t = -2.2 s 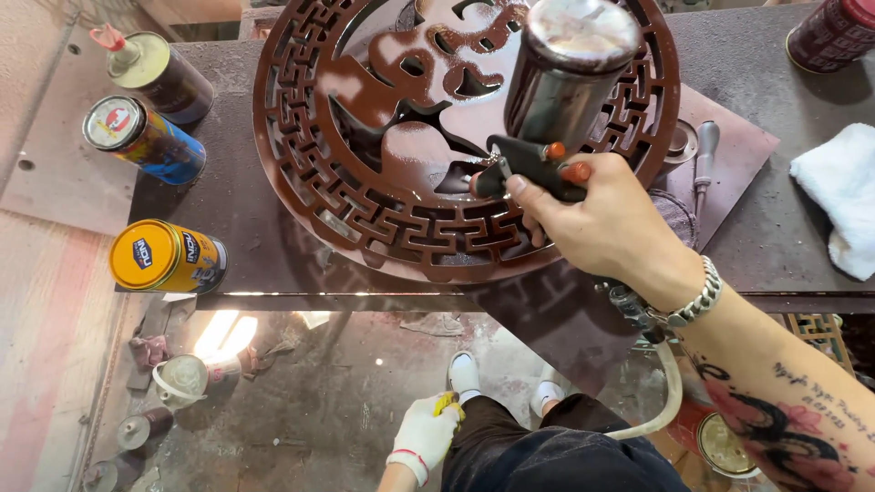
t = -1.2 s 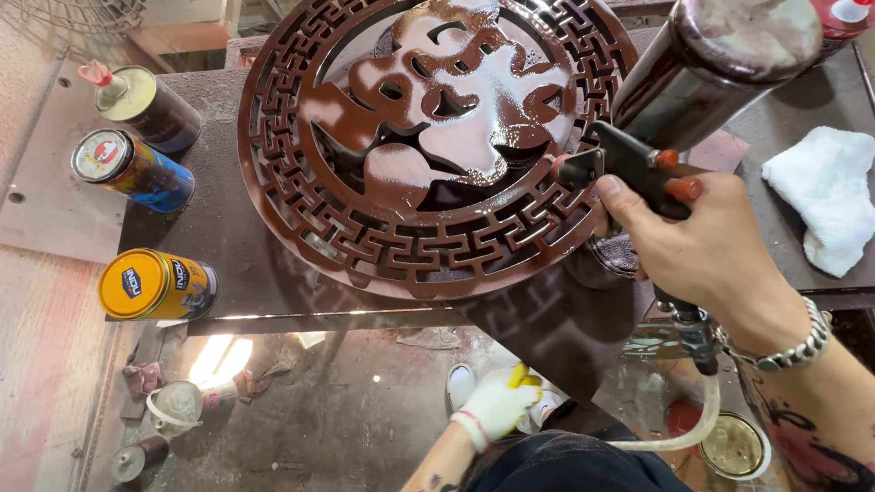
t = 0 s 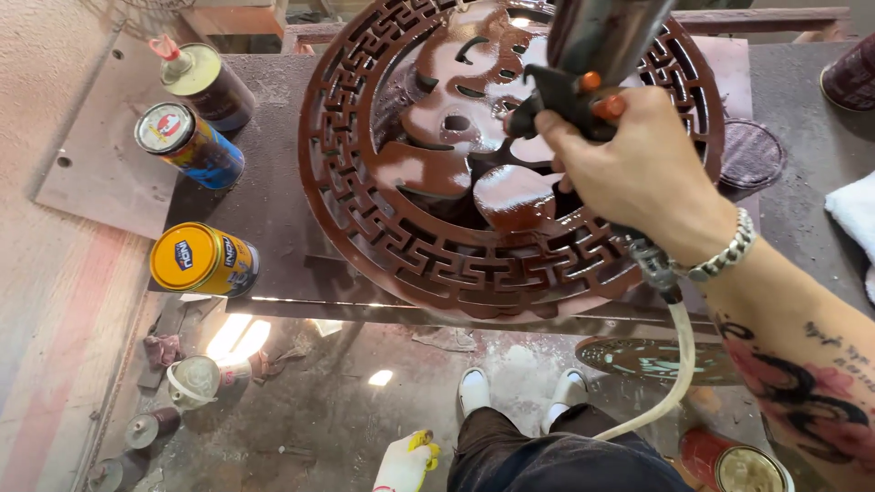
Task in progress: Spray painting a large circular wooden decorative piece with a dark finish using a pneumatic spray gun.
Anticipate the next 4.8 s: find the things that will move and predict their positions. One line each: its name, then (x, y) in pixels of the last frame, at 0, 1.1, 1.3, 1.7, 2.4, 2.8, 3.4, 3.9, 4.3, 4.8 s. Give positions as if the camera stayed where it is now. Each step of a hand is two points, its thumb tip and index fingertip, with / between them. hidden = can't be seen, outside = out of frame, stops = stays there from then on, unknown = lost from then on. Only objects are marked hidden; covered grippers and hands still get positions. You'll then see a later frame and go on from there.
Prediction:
pneumatic spray gun with metal cup: (574, 93) (603, 79) (617, 85) (626, 88) (581, 37) outside outside outside (574, 59) (699, 168)
paint-covered turntable board: (526, 253) (526, 253) (526, 253) (526, 253) (526, 253) (526, 253) (526, 253) (526, 253) (526, 253) (486, 245)
left hand: (425, 451)/(433, 437) (392, 450)/(397, 436) (400, 452)/(401, 441) (389, 444)/(393, 433) (315, 347)/(323, 327) (317, 355)/(324, 342) (318, 363)/(325, 349) (319, 359)/(326, 347) (315, 338)/(317, 321) (307, 264)/(306, 250)
right hand: (547, 129)/(553, 131) (574, 109)/(572, 120) (588, 118)/(595, 136) (596, 124)/(604, 150) (550, 66)/(549, 81) (557, 9)/(558, 45) outside/(522, 21) outside/(528, 19) (543, 91)/(542, 112) (661, 188)/(647, 212)

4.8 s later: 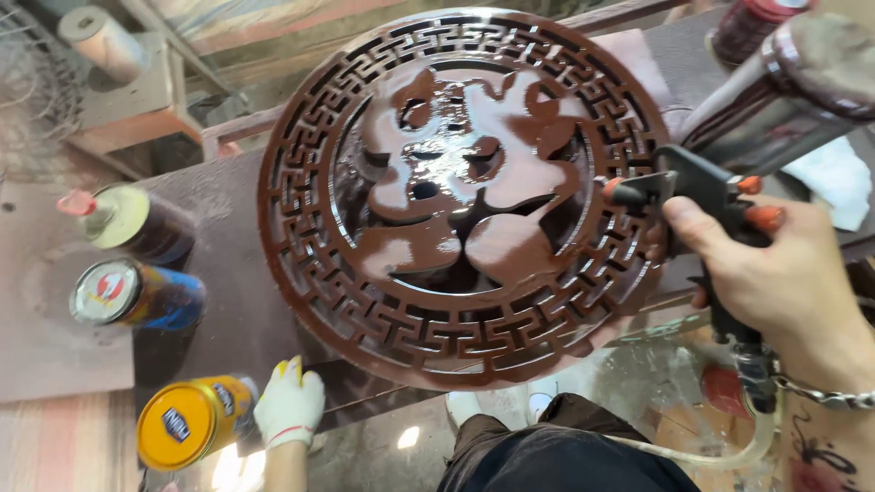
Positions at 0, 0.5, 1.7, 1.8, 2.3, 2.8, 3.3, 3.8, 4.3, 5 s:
pneumatic spray gun with metal cup: (711, 184) (646, 206) (661, 201) (660, 201) (679, 201) (602, 219) (574, 229) (585, 233) (516, 245) (558, 234)
round carved wooden panel: (465, 184) (465, 184) (465, 184) (465, 184) (465, 184) (465, 184) (465, 184) (464, 186) (473, 177) (483, 177)
paint-stained can with mesh top: (703, 131) (703, 131) (703, 131) (703, 131) (703, 131) (703, 131) (703, 131) (681, 105) (659, 78) (641, 53)
left hand: (307, 377)/(298, 361) (318, 379)/(309, 369) (322, 394)/(315, 384) (323, 394)/(315, 384) (325, 392)/(317, 383) (325, 394)/(317, 387) (324, 396)/(316, 387) (324, 402)/(316, 392) (371, 426)/(363, 419) (425, 438)/(416, 432)
right hand: (679, 213)/(672, 238) (620, 241)/(621, 267) (629, 229)/(635, 262) (630, 231)/(638, 265) (647, 230)/(648, 264) (575, 257)/(586, 286) (562, 264)/(561, 280) (564, 268)/(575, 296) (508, 283)/(524, 307) (536, 270)/(554, 294)

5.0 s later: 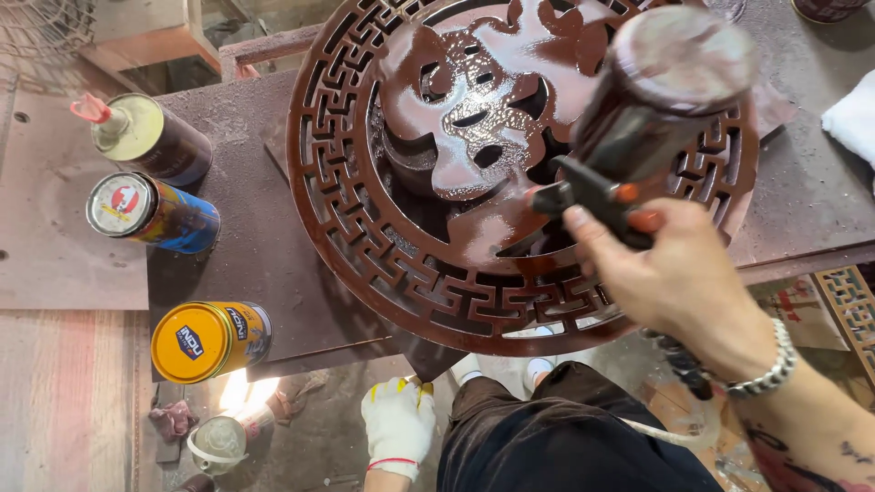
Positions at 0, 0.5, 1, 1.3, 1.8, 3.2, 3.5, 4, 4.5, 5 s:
pneumatic spray gun with metal cup: (604, 191) (613, 178) (556, 186) (546, 193) (648, 192) (688, 259) (718, 252) (751, 241) (747, 233) (779, 206)
round carved wooden panel: (520, 130) (515, 127) (530, 132) (525, 140) (518, 144) (539, 158) (536, 153) (529, 149) (524, 154) (536, 160)
paint-covered turntable board: (492, 246) (488, 244) (492, 254) (493, 260) (488, 267) (518, 275) (515, 268) (512, 266) (512, 270) (532, 276)
left hand: (427, 392)/(419, 386) (429, 392)/(421, 385) (476, 406)/(466, 412) (494, 410)/(482, 428) (467, 418)/(456, 434) (438, 421)/(434, 432) (443, 422)/(439, 425) (445, 423)/(440, 427) (466, 435)/(463, 431) (474, 429)/(482, 417)
right hand: (575, 228)/(589, 257) (583, 215)/(589, 238) (531, 224)/(534, 240) (523, 229)/(529, 248) (619, 237)/(624, 255) (671, 295)/(673, 314) (689, 287)/(694, 307) (720, 270)/(724, 304) (713, 263)/(720, 296) (735, 230)/(735, 267)

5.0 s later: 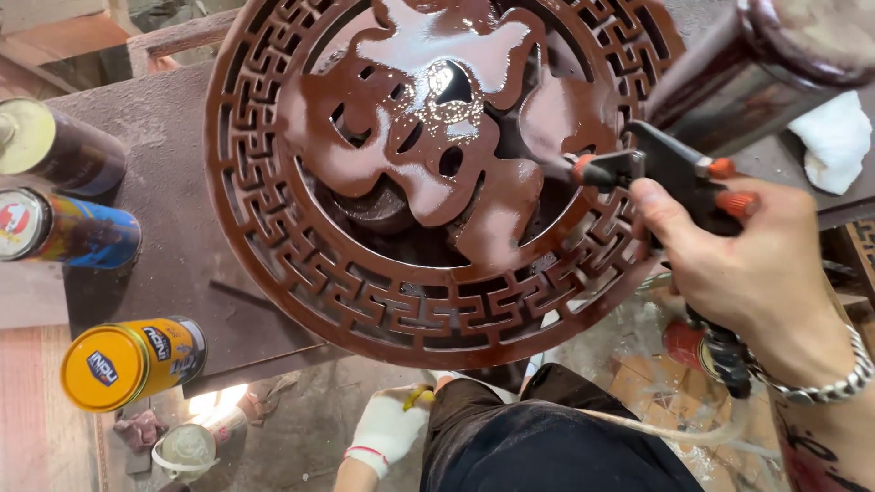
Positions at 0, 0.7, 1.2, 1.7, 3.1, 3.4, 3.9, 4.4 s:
pneumatic spray gun with metal cup: (684, 167) (755, 170) (770, 195) (742, 193) (827, 166) (826, 175) (822, 193) (789, 180)
round carved wooden panel: (444, 130) (454, 127) (457, 125) (459, 118) (495, 97) (483, 93) (496, 90) (490, 83)
paint-covered turntable board: (451, 253) (447, 240) (438, 233) (435, 230) (404, 199) (397, 193) (407, 200) (415, 203)
paint-covered screwdriver: hidden hidden hidden hidden (239, 132) (232, 167) (248, 207) (252, 225)
paint-stained can with mesh top: hidden hidden hidden hidden outside (254, 10) (249, 49) (240, 68)
small round metal tin: hidden hidden hidden hidden (258, 98) (251, 127) (268, 163) (273, 180)
left hand: (424, 405)/(434, 392) (294, 357)/(288, 349) (257, 339)/(248, 311) (311, 376)/(298, 354) (311, 353)/(313, 333) (283, 317)/(273, 297) (273, 293)/(259, 271) (280, 315)/(271, 290)
right hand: (643, 194)/(644, 233) (714, 195)/(703, 195) (728, 226)/(714, 229) (701, 218)/(692, 220) (772, 189)/(751, 195) (774, 194)/(758, 197) (771, 203)/(736, 214) (737, 193)/(722, 199)

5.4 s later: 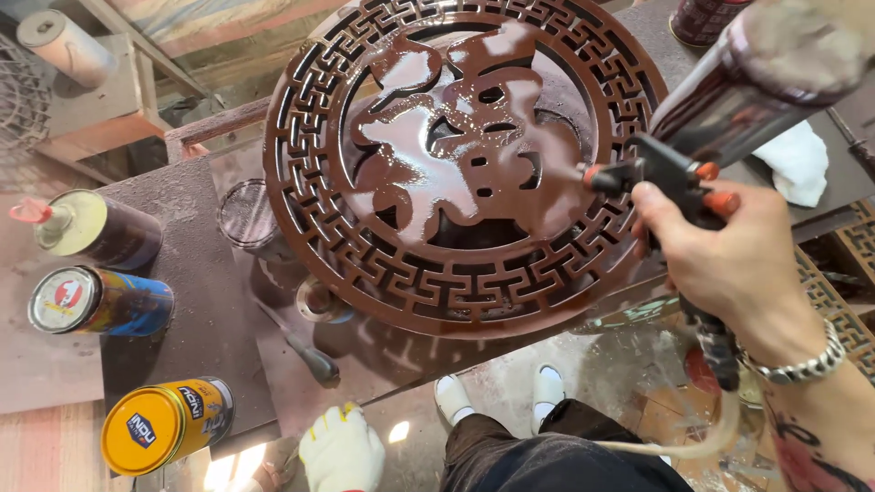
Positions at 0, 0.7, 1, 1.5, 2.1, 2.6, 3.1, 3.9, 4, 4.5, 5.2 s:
pneumatic spray gun with metal cup: (677, 171) (618, 186) (595, 151) (583, 74) (752, 194) (774, 266) (633, 279) (578, 324) (591, 324) (744, 300) (779, 303)
round carved wooden panel: (468, 144) (457, 141) (459, 138) (447, 134) (461, 152) (485, 151) (500, 158) (460, 177) stops
paint-covered turntable board: (396, 294) (390, 296) (386, 293) (383, 295) (388, 313) (431, 318) (468, 349) (415, 370) (406, 373) (406, 369) (416, 337)
paint-covered screwdriver: (308, 355) (310, 360) (307, 360) (301, 374) (305, 394) (327, 398) (385, 444) (377, 486) (371, 491) (367, 490) (319, 426)
paint-stained can with mesh top: (252, 216) (241, 222) (237, 222) (221, 232) (227, 250) (250, 257) (273, 306) (264, 347) (258, 349) (253, 344) (231, 286)
small round metal tin: (319, 301) (318, 305) (320, 302) (323, 303) (325, 309) (308, 316) (336, 335) (372, 347) (371, 348) (373, 342) (316, 329)
left hand: (365, 427)/(350, 406) (370, 435)/(357, 416) (371, 433)/(358, 413) (385, 432)/(364, 411) (388, 445)/(369, 427) (372, 452)/(359, 430) (428, 463)/(410, 447) (460, 475)/(443, 451) (457, 475)/(443, 452) (453, 472)/(438, 442) (367, 456)/(360, 433)
right hand: (642, 202)/(638, 236) (595, 219)/(595, 255) (567, 182)/(565, 212) (551, 113)/(548, 138) (710, 214)/(698, 212) (743, 299)/(732, 308) (614, 314)/(628, 349) (561, 367)/(564, 371) (573, 364)/(572, 374) (714, 321)/(687, 308) (752, 328)/(724, 325)

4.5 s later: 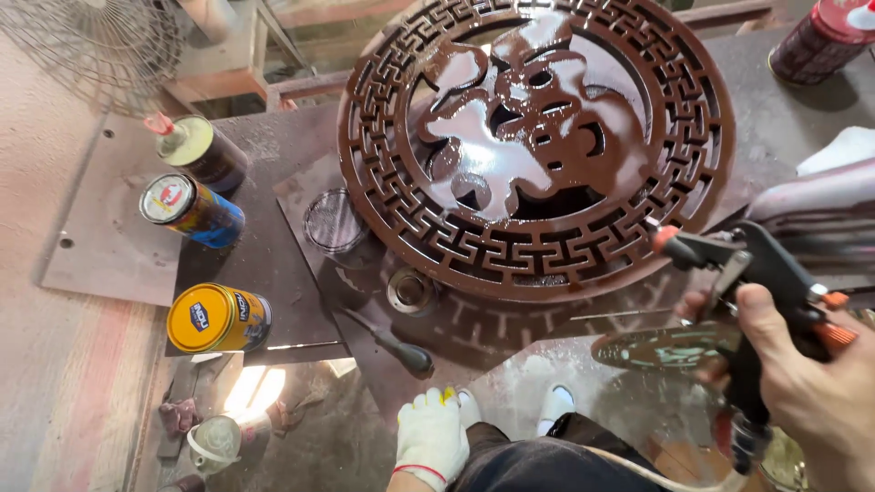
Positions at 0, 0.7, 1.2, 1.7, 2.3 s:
pneumatic spray gun with metal cup: (777, 273) (815, 293) (825, 300) (826, 261) (733, 174)
round carved wooden panel: (536, 126) (536, 123) (537, 134) (536, 144) (528, 153)
paint-covered turntable board: (451, 273) (465, 250) (466, 234) (463, 236) (477, 249)
paint-covered screwdriver: (401, 350) (367, 308) (332, 222) (332, 168) (340, 140)
paint-stained can with mesh top: (335, 221) (326, 178) (343, 104) (374, 60) (396, 41)
small round metal tin: (410, 290) (363, 266) (324, 196) (325, 149) hidden
left hand: (455, 422)/(448, 393) (382, 388)/(380, 366) (394, 391)/(387, 373) (403, 428)/(403, 412) (386, 463)/(387, 446)
right hand: (742, 288)/(719, 279) (781, 312)/(754, 310) (779, 310)/(760, 301) (790, 277)/(762, 330) (709, 202)/(716, 232)

